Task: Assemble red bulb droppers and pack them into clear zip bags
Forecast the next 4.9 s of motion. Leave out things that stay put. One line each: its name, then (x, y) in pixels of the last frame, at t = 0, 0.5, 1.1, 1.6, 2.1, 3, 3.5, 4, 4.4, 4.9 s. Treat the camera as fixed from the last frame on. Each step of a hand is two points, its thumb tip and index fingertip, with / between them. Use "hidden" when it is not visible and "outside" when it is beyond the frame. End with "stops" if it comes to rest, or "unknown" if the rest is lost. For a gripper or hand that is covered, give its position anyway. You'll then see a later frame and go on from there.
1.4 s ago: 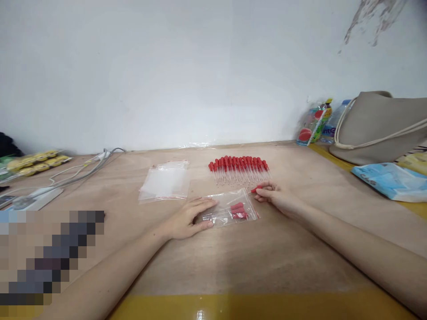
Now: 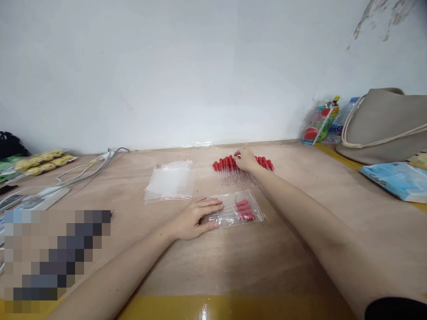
red bulb dropper: (238, 164) (267, 176) (248, 192) (235, 199) (233, 198) (232, 198) (233, 199) (233, 198) (233, 198) hidden
right hand: (235, 157)/(234, 156) (274, 161)/(276, 159) (256, 191)/(260, 189) (244, 197)/(245, 195) (248, 192)/(242, 193) (246, 197)/(240, 195) (242, 195)/(246, 205) (244, 194)/(242, 200) (244, 196)/(242, 196) (258, 217)/(241, 203)

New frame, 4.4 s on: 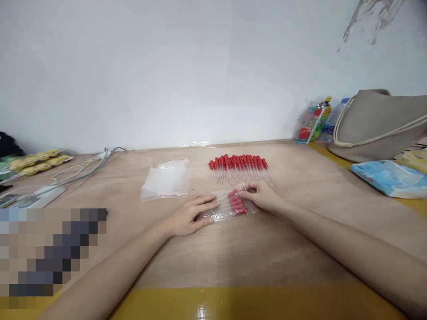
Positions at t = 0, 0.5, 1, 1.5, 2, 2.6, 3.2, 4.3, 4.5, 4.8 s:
clear zip bag: (228, 204) (228, 204) (227, 202) (213, 204) (207, 196) (198, 174) stops
clear zip bag: hidden hidden hidden hidden hidden hidden (166, 173) (222, 207) (220, 204) (226, 204)
red bulb dropper: hidden hidden hidden hidden hidden hidden hidden (226, 164) (224, 164) (246, 174)
right hand: (238, 193)/(236, 194) (250, 213)/(235, 200) (243, 206)/(243, 191) (237, 211)/(243, 208) (238, 203)/(242, 205) (238, 204)/(241, 205) (238, 204)/(240, 206) (227, 169)/(226, 160) (227, 169)/(224, 158) (242, 171)/(251, 156)

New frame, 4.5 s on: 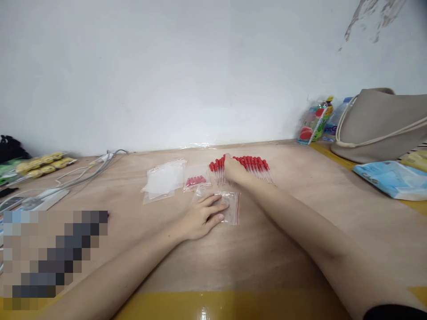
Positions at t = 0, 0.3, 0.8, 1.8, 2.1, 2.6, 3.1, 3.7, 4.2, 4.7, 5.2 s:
clear zip bag: (220, 206) (226, 207) (225, 207) (227, 210) (229, 207) stops
red bulb dropper: (225, 165) (246, 176) (248, 187) (238, 207) (232, 215) stops
red bulb dropper: hidden hidden hidden hidden hidden hidden (239, 168) (248, 166) (261, 184) (247, 203) (231, 212)
right hand: (228, 170)/(225, 159) (242, 173)/(251, 158) (245, 186)/(254, 173) (251, 205)/(250, 200) (247, 210)/(251, 213) (243, 206)/(248, 208) (237, 169)/(238, 165) (249, 166)/(249, 156) (259, 185)/(267, 177) (253, 206)/(253, 202) (246, 209)/(244, 200)

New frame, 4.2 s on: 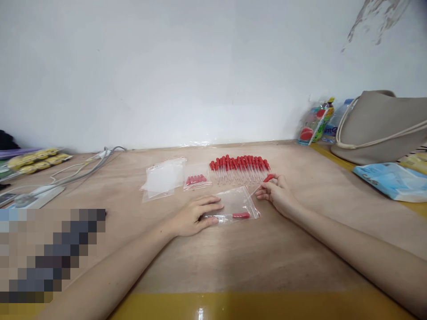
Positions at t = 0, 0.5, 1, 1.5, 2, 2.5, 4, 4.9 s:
red bulb dropper: (262, 183) (248, 202) (233, 211) (233, 211) (233, 211) (233, 211) hidden hidden
red bulb dropper: hidden hidden hidden hidden (230, 162) (252, 164) (232, 204) (232, 205)
right hand: (261, 184)/(269, 177) (255, 205)/(254, 202) (248, 208)/(245, 200) (235, 170)/(235, 169) (226, 158)/(226, 159) (253, 151)/(255, 148) (242, 200)/(241, 204) (221, 160)/(223, 162)

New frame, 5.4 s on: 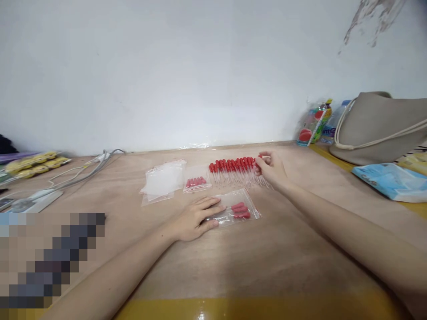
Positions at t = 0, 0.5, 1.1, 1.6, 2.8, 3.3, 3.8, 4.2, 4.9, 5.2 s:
clear zip bag: (233, 208) (234, 207) (232, 207) (233, 208) (232, 207) (232, 207) (231, 208) (232, 207) (225, 200) (206, 198)
red bulb dropper: (257, 166) (248, 191) (230, 203) (230, 204) (230, 204) hidden hidden hidden hidden hidden
red bulb dropper: hidden hidden hidden (250, 165) (251, 186) (235, 199) (228, 199) (228, 200) hidden hidden
right hand: (256, 158)/(260, 155) (253, 183)/(258, 182) (240, 199)/(242, 202) (248, 162)/(248, 157) (258, 181)/(262, 180) (244, 196)/(245, 194) (241, 199)/(238, 200) (240, 200)/(242, 202) (239, 197)/(233, 192) (237, 206)/(241, 207)

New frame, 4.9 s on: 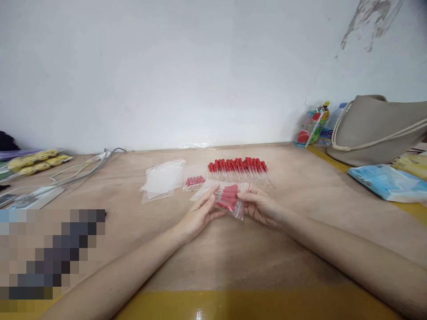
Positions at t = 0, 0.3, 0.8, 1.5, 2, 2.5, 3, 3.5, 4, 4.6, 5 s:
clear zip bag: (223, 196) (205, 195) (192, 175) stops
clear zip bag: hidden hidden hidden (165, 177) (225, 209) (227, 211) stops
red bulb dropper: hidden hidden hidden hidden hidden (249, 165) (259, 170) (257, 191) (247, 203) (236, 214) (232, 216)
left hand: (216, 195)/(221, 187) (204, 186)/(202, 182) (194, 173)/(193, 165) (163, 176)/(163, 180) (218, 227)/(228, 208) (218, 235)/(229, 217) (220, 235)/(231, 217) (221, 224)/(232, 203) (223, 229)/(232, 204) (222, 228)/(227, 208) (221, 224)/(218, 218)
right hand: (237, 195)/(231, 190) (235, 205)/(238, 206) (238, 202)/(241, 202) (238, 203)/(241, 202) (251, 177)/(250, 179) (248, 166)/(249, 166) (255, 168)/(261, 160) (255, 185)/(260, 184) (253, 207)/(250, 202) (247, 216)/(241, 214) (247, 213)/(248, 214)

